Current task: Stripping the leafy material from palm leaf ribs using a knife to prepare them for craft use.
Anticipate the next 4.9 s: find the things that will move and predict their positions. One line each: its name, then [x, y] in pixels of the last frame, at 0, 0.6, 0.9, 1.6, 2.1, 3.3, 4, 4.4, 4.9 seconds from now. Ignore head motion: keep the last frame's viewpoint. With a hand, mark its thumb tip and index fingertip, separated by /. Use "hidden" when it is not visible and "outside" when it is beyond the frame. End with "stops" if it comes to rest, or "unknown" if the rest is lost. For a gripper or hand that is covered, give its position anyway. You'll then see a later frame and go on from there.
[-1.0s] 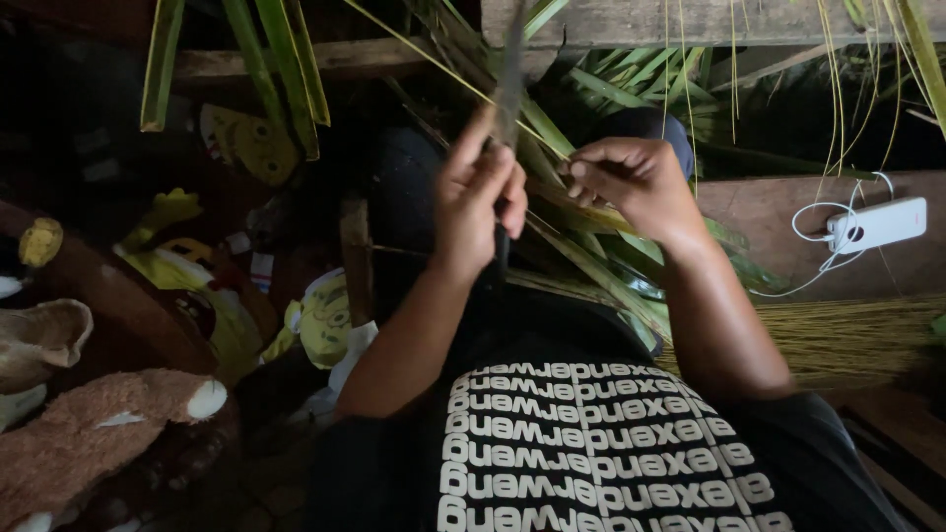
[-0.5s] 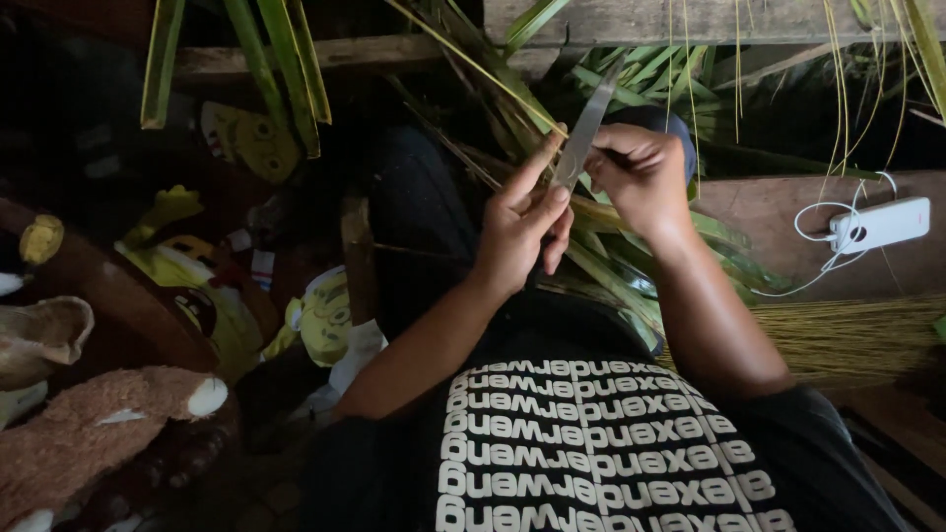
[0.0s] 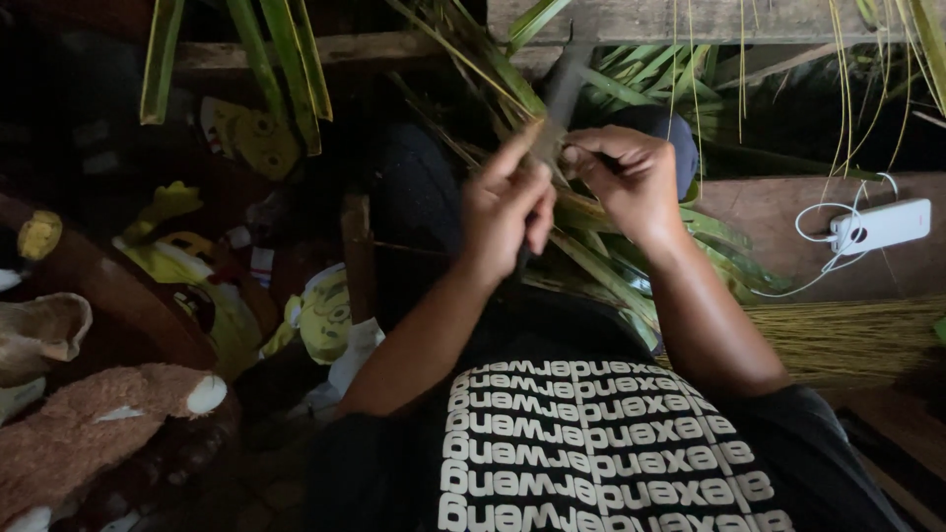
knife with black handle: [548, 145] [478, 118] [561, 163] [525, 135] [508, 126] [538, 146] [553, 156] [497, 128] [471, 117]
thin palm leaf rib: [476, 71] [441, 68] [485, 70] [471, 76] [465, 70] [474, 73] [487, 70] [460, 72] [442, 80]
left hand: [542, 171]/[533, 119] [479, 139]/[454, 89] [558, 186]/[542, 127] [519, 153]/[507, 107] [507, 152]/[481, 96] [534, 167]/[522, 112] [549, 178]/[535, 125] [497, 145]/[481, 89] [467, 134]/[449, 87]
right hand: [570, 156]/[562, 157] [575, 154]/[572, 153] [578, 150]/[574, 148] [574, 153]/[564, 151] [584, 157]/[577, 145] [582, 159]/[575, 153] [571, 150]/[568, 145] [582, 163]/[575, 160] [581, 184]/[575, 177]

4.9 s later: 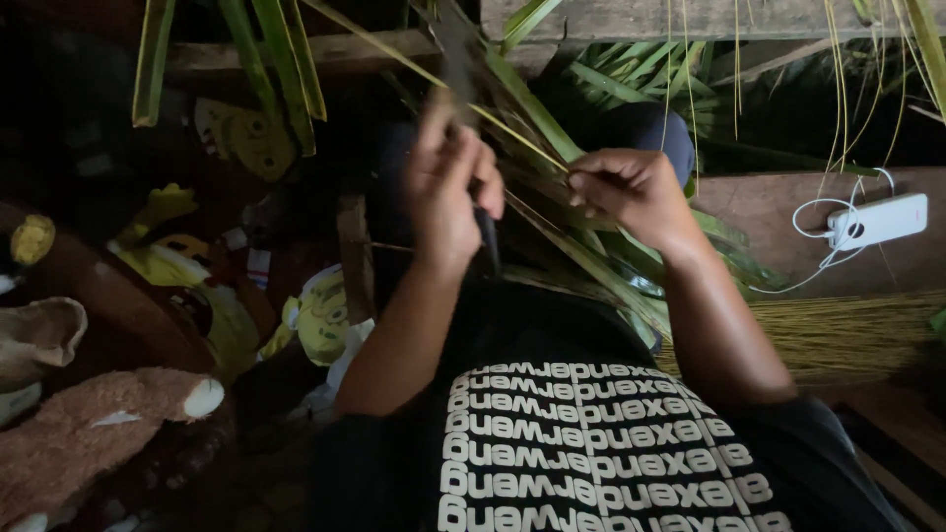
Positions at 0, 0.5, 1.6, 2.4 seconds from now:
knife with black handle: [466, 118] [563, 177] [554, 166] [522, 140]
thin palm leaf rib: [436, 81] [481, 72] [483, 66] [464, 72]
left hand: [462, 135]/[444, 88] [561, 195]/[552, 140] [554, 185]/[541, 126] [519, 161]/[502, 111]
right hand: [577, 184]/[571, 178] [581, 165]/[576, 151] [580, 158]/[577, 150] [574, 155]/[566, 153]

